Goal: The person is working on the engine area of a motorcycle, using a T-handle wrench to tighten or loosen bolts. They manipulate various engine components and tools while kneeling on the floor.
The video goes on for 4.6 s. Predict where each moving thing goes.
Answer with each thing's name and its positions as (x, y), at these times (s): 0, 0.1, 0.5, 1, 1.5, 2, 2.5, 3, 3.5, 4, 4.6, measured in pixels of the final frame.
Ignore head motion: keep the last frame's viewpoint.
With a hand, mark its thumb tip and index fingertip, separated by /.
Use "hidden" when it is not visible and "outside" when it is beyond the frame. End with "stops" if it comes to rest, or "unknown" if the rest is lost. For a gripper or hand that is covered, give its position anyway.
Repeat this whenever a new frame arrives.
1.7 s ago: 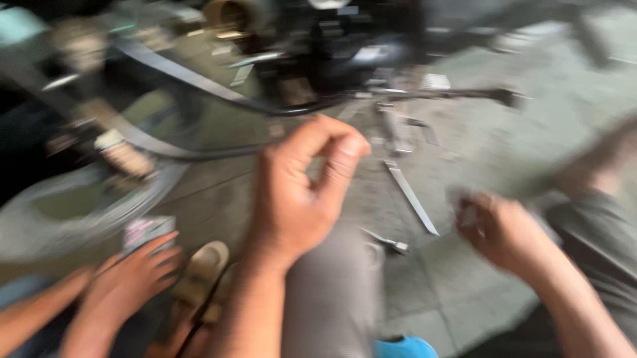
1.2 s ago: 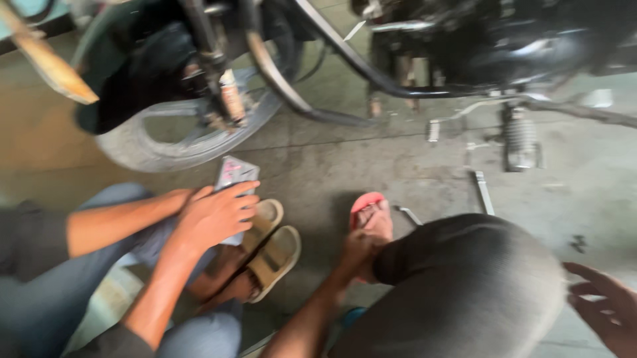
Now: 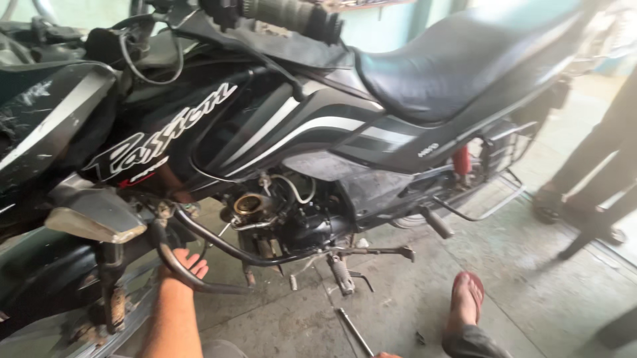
small T-handle socket wrench: hidden hidden hidden hidden hidden hidden hidden hidden (381, 179) (381, 220) (311, 312)
left hand: (179, 247)/(187, 247) (178, 246)/(186, 247) (201, 253)/(203, 251) (208, 262)/(207, 275) (219, 272)/(213, 278) (218, 269)/(214, 274) (221, 266)/(217, 270) (221, 267)/(218, 271) (218, 266)/(215, 270) (213, 271)/(216, 281) outside
right hand: (364, 351)/(358, 338) (353, 343)/(348, 332) (327, 319)/(328, 315) (320, 224)/(322, 225) (316, 201)/(315, 208) (313, 202)/(317, 202) (314, 199)/(316, 200) (315, 202)/(321, 200) (329, 196)/(325, 194) (359, 252)/(353, 249) (294, 327)/(287, 321)

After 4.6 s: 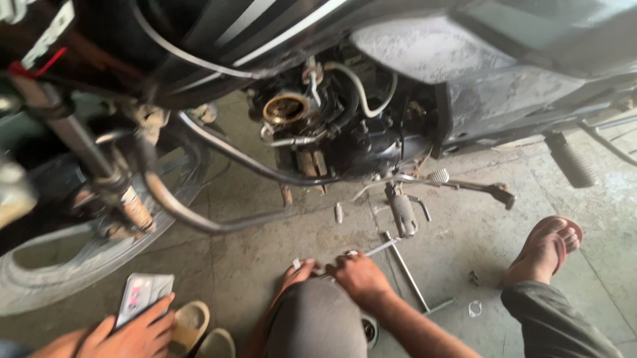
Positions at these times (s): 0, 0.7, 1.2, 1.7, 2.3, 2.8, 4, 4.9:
small T-handle socket wrench: (360, 256) (310, 207) (315, 200) (313, 197) (312, 196) (306, 201) (312, 196) (317, 198)
left hand: (179, 285)/(201, 282) (272, 223)/(272, 222) (279, 208)/(281, 210) (278, 200)/(279, 197) (284, 190)/(282, 180) (274, 196)/(281, 201) (274, 202)/(276, 200) (274, 206)/(271, 201)
right hand: (340, 276)/(332, 266) (348, 182)/(342, 183) (357, 179)/(350, 177) (314, 206)/(312, 199) (273, 199)/(276, 209) (265, 216)/(267, 210) (303, 193)/(294, 197) (309, 194)/(303, 194)

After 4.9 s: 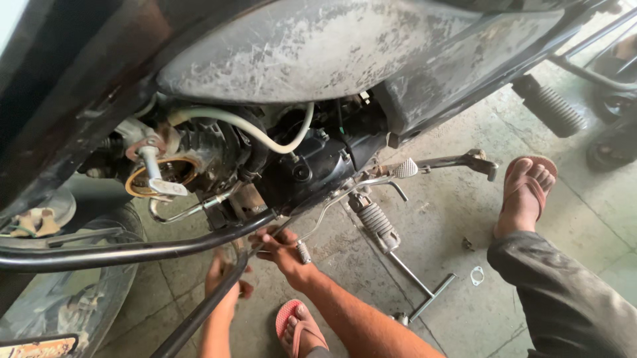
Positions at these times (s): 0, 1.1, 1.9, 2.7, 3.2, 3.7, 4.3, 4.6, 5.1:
small T-handle socket wrench: (279, 229) (280, 231) (282, 226) (287, 224) (286, 223) (286, 225) (285, 227) (288, 227) (335, 272)
left hand: (228, 258)/(225, 249) (248, 260)/(254, 246) (248, 253)/(260, 244) (253, 249)/(264, 237) (250, 246)/(265, 235) (253, 247)/(270, 232) (254, 251)/(273, 236) (266, 252)/(278, 244) (296, 238)/(306, 233)
right hand: (265, 235)/(259, 236) (267, 235)/(271, 235) (271, 235)/(274, 232) (273, 231)/(273, 231) (272, 232)/(271, 229) (271, 233)/(272, 234) (271, 237)/(277, 235) (276, 235)/(278, 236) (351, 258)/(347, 261)

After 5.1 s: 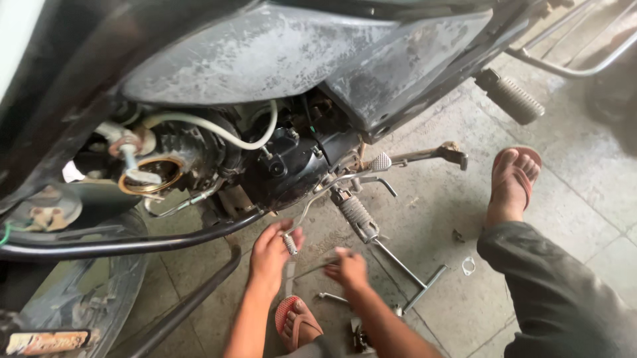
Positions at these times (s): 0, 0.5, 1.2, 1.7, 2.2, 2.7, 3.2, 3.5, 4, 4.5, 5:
small T-handle socket wrench: (326, 265) (399, 259) (380, 290) stops
left hand: (280, 229)/(290, 225) (304, 203)/(308, 198) (307, 208)/(312, 209) (317, 205)/(318, 198) (311, 199)/(314, 190) (306, 207)/(310, 205) (257, 229)/(267, 231) (260, 221)/(266, 224) (276, 258)/(281, 254) (270, 158)/(277, 173) (262, 157)/(263, 171)
right hand: (339, 249)/(335, 252) (410, 262)/(407, 257) (352, 260)/(337, 234) (346, 243)/(311, 175) (335, 237)/(304, 171) (330, 201)/(317, 163) (319, 180)/(316, 167) (322, 182)/(324, 168) (332, 180)/(327, 168) (323, 185)/(318, 170) (318, 182)/(313, 167)

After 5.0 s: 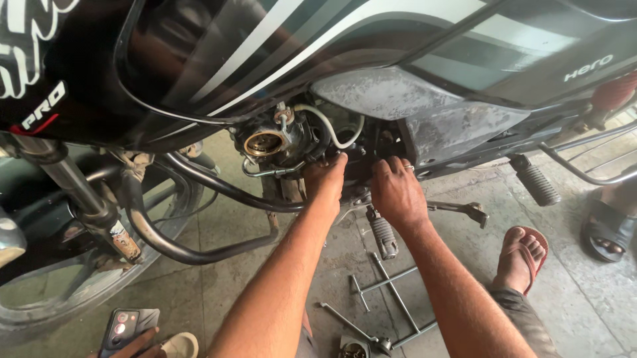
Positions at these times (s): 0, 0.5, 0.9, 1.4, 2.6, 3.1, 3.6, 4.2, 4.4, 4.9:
left hand: (344, 154)/(341, 164) (364, 160)/(367, 176) (367, 148)/(375, 157) (363, 148)/(378, 155) (370, 154)/(376, 168) (317, 207)/(322, 208) (323, 207)/(326, 209) (397, 326)/(394, 323) (384, 328)/(382, 326) (388, 312)/(387, 311)
right hand: (378, 180)/(378, 169) (372, 193)/(377, 177) (405, 179)/(404, 177) (437, 194)/(432, 187) (456, 208)/(450, 197) (475, 190)/(461, 192) (465, 249)/(450, 242) (416, 309)/(416, 297) (421, 311)/(422, 300) (440, 290)/(437, 287)

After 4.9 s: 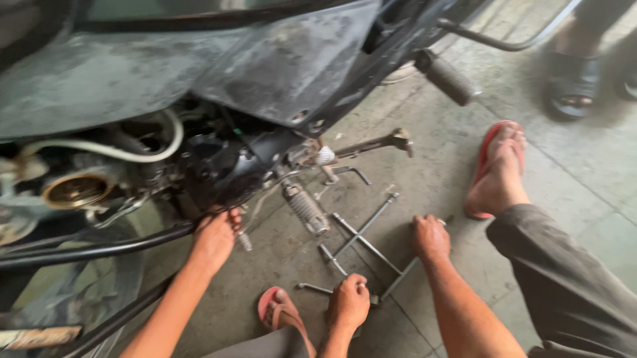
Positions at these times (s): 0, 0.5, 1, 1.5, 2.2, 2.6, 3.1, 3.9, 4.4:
small T-handle socket wrench: (360, 230) (360, 230) (360, 230) (360, 230) (340, 226) (305, 252) stops
large T-handle socket wrench: (372, 248) (372, 248) (372, 248) (372, 248) (372, 248) (358, 241) (350, 242) (247, 279) (242, 258)
left hand: (361, 281)/(362, 279) (234, 193)/(236, 195) (217, 203)/(220, 198) (227, 193)/(232, 190) (226, 204)/(230, 199) (221, 201)/(227, 202) (216, 200)/(223, 198) (223, 209)/(229, 201) (218, 209)/(227, 201)
right hand: (420, 228)/(417, 224) (371, 268)/(369, 265) outside (382, 285)/(376, 276) (344, 268)/(334, 250) (378, 257)/(378, 244) (366, 267)/(370, 260) (272, 296)/(272, 281) (264, 285)/(256, 277)

